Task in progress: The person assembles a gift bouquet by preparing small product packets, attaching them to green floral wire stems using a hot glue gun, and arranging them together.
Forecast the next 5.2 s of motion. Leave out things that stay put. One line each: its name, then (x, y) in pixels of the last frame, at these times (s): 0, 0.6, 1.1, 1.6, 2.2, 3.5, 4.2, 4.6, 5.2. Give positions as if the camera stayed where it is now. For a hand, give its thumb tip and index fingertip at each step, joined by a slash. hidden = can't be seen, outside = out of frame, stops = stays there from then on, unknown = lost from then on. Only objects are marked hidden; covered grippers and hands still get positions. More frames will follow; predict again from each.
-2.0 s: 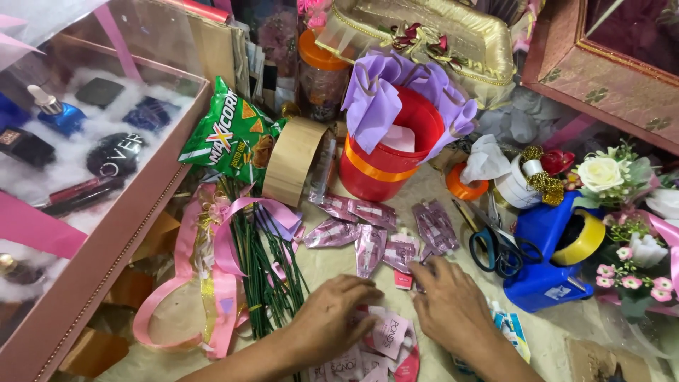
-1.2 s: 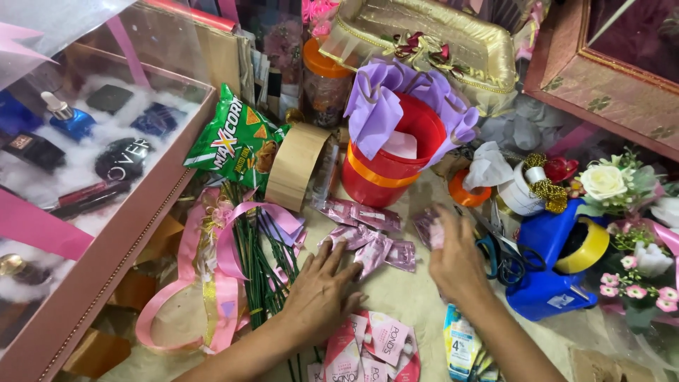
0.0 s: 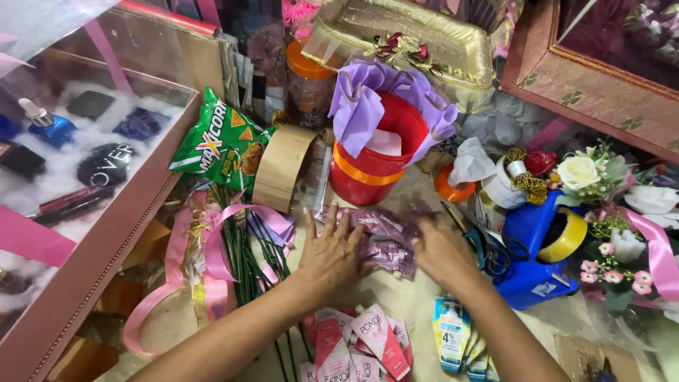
bunch of pink Pond's sachets: (355, 345) (355, 345) (355, 345) (359, 348) (366, 320) (368, 308) stops
bunch of blue and yellow sachets: (460, 340) (460, 340) (460, 340) (460, 340) (460, 340) (485, 337) (476, 326) (476, 324) (482, 322)
left hand: (377, 270)/(362, 228) (334, 265)/(332, 206) (334, 315)/(352, 236) outside/(366, 312) (340, 372)/(361, 289) (446, 363)/(460, 332) (476, 378)/(497, 341) (480, 351)/(487, 333) (467, 350)/(489, 316)
right hand: (413, 246)/(414, 230) (406, 245)/(403, 225) (413, 301)/(399, 262) outside/(370, 322) (388, 367)/(389, 316) (511, 362)/(518, 337) (517, 363)/(514, 335) (508, 366)/(506, 339) (484, 351)/(489, 317)

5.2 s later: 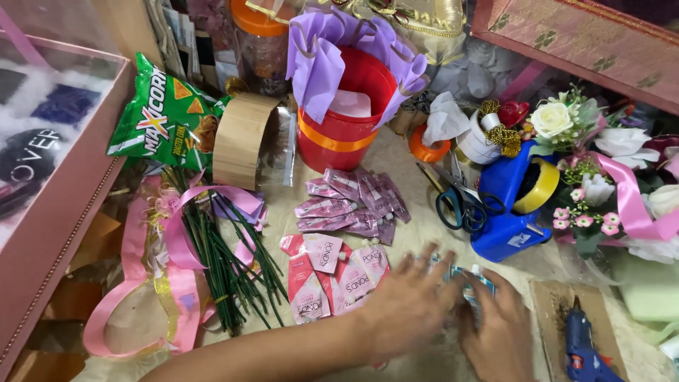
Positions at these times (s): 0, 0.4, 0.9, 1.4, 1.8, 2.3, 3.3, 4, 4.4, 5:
bunch of pink Pond's sachets: (334, 277) (334, 277) (328, 297) (328, 296) (333, 294) (340, 301) (352, 296) stops
bunch of blue and yellow sachets: (458, 280) (445, 290) (444, 306) stops
left hand: (445, 307)/(465, 273) (320, 250)/(330, 211) (309, 298)/(294, 234) (319, 254)/(307, 232) (314, 238)/(316, 253) (285, 297)/(268, 254) (333, 334)/(299, 271) (334, 335)/(303, 270) (333, 335)/(303, 270) (313, 315)/(291, 274)
right hand: (463, 305)/(466, 273) (423, 305)/(427, 263) (350, 299)/(352, 254) (343, 293)/(352, 253) (350, 295)/(359, 253) (397, 270)/(392, 244) (418, 321)/(416, 295) (480, 328)/(491, 293) (460, 317)/(478, 289) (386, 312)/(370, 278)

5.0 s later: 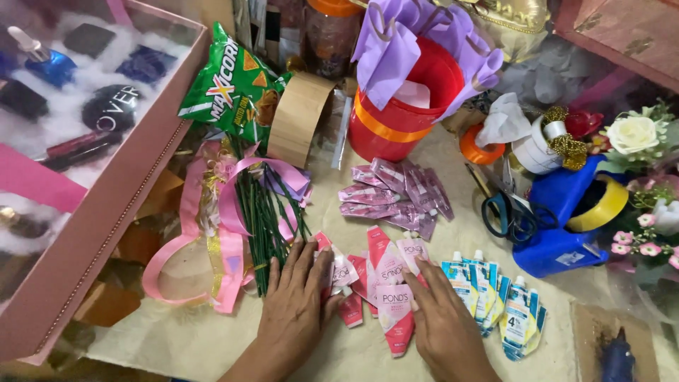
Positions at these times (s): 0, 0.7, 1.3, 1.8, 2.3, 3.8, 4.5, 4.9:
bunch of pink Pond's sachets: (382, 284) (381, 298) (366, 294) (366, 294) (366, 294) (369, 297) (370, 293) (372, 283)
left hand: (344, 295)/(328, 252) (358, 332)/(368, 258) (366, 215)/(373, 170) (359, 220)/(364, 182) (366, 209)/(375, 173) (314, 306)/(330, 246) (309, 308)/(314, 271) (332, 304)/(342, 279)
right hand: (417, 305)/(405, 269) (431, 210)/(431, 186) (427, 200)/(415, 174) (447, 208)/(421, 181) (428, 216)/(416, 207) (386, 336)/(380, 279) (380, 324)/(387, 275) (382, 307)/(375, 257)

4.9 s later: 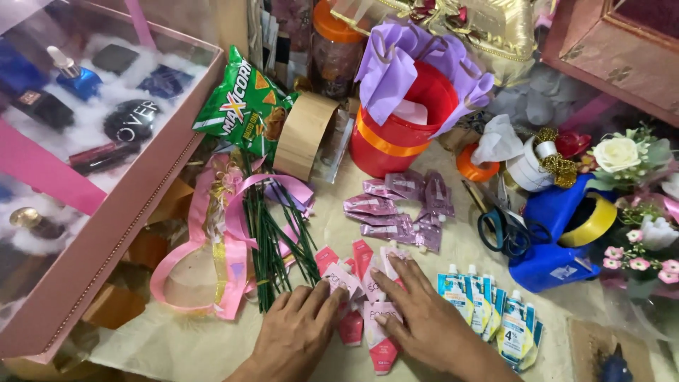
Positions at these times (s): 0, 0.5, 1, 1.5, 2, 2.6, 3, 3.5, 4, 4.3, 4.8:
bunch of mauve sachets: (401, 208) (388, 211) (404, 202) (415, 201) (421, 198) (426, 199) (440, 208) stops
bunch of pink Pond's sachets: (369, 292) (366, 290) (367, 280) (368, 268) (361, 261) (366, 224) stops
bundle of green wire stems: (276, 236) (276, 236) (276, 236) (276, 236) (276, 236) (276, 236) (286, 244) (263, 231) (245, 233) (258, 241) (275, 241)
pink satin ribbon: (234, 212) (234, 212) (234, 212) (234, 212) (234, 212) (234, 212) (234, 212) (206, 213) (180, 222) stops
left hand: (329, 314)/(340, 288) (393, 344)/(410, 325) (405, 367)/(409, 301) (406, 353)/(414, 281) (403, 333)/(398, 267) (405, 274)/(406, 219) (279, 223)/(268, 210) (256, 240)/(218, 200) (200, 248)/(198, 218) (240, 241)/(252, 221) (290, 279)/(289, 273)
right hand: (379, 317)/(372, 268) (390, 207)/(404, 173) (386, 216)/(398, 185) (400, 216)/(405, 168) (413, 208)/(422, 179) (433, 222)/(425, 184) (327, 241)/(325, 230) (300, 246)/(305, 237) (321, 237)/(316, 233) (295, 225)/(289, 226) (285, 211)/(290, 211)

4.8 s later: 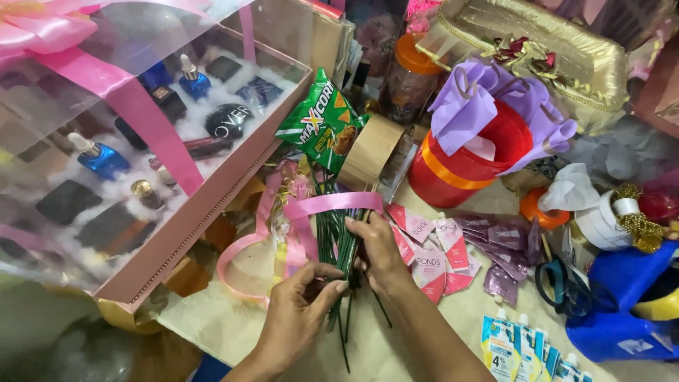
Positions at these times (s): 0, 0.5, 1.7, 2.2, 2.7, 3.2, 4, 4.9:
bundle of green wire stems: (337, 246) (342, 255) (338, 263) (335, 262) (328, 262) (359, 251) stops
pink satin ribbon: (300, 221) (300, 221) (300, 221) (295, 172) (285, 156) (282, 169) stops
dark-handled scissors: (563, 281) (563, 281) (563, 281) (563, 281) (563, 281) (563, 281) (563, 281) (558, 257)
left hand: (343, 285)/(343, 279) (345, 290)/(335, 290) (292, 283)/(288, 297) (288, 183)/(275, 157) (301, 199)/(312, 188) (395, 236)/(404, 222) (369, 177)/(362, 130) (367, 172)/(374, 131)
right hand: (347, 220)/(350, 221) (346, 232)/(349, 233) (324, 230)/(325, 226) (315, 230)/(328, 205) (322, 247)/(322, 215) (407, 252)/(401, 248) outside (556, 270)/(571, 264)

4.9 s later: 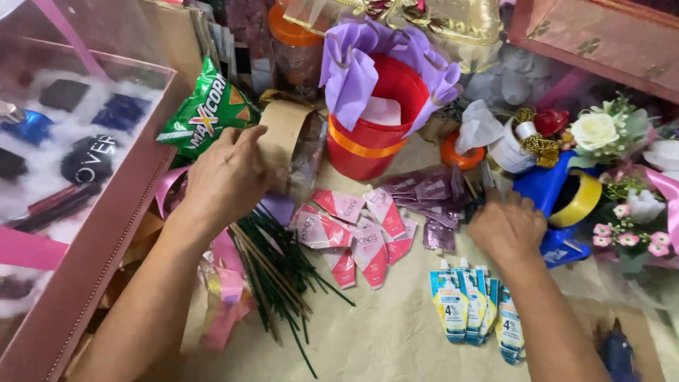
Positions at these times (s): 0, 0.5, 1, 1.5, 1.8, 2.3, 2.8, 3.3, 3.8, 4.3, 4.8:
bundle of green wire stems: (274, 263) (274, 263) (274, 263) (274, 263) (274, 263) (274, 263) (274, 263) (274, 263) (252, 228) (255, 238) (267, 267)
pink satin ribbon: (168, 191) (168, 191) (168, 191) (168, 191) (168, 191) (168, 191) (168, 191) (168, 191) (168, 191) (168, 191) (169, 208)
dark-handled scissors: (480, 196) (489, 214) stops
thin wooden stick: hidden hidden (275, 290) (275, 290) (276, 292) (273, 278) (330, 252) (403, 265) (377, 301) (359, 285) hidden
left hand: (269, 175)/(263, 127) (272, 207)/(259, 203) (258, 204)/(241, 213) (268, 225)/(249, 248) (254, 268)/(253, 258) (240, 259)/(240, 260) (285, 261)/(283, 274) (377, 312)/(384, 326) (328, 295)/(312, 237) (301, 297)/(285, 234) (241, 302)/(228, 228)
right hand: (479, 210)/(491, 199) (342, 269)/(340, 254) (320, 259)/(325, 269) (315, 275)/(319, 279) (306, 281)/(313, 286) (312, 279)/(316, 287) (328, 276)/(328, 267) (405, 251)/(396, 263) (380, 316)/(386, 316) (364, 304)/(362, 297) (254, 220)/(253, 183)

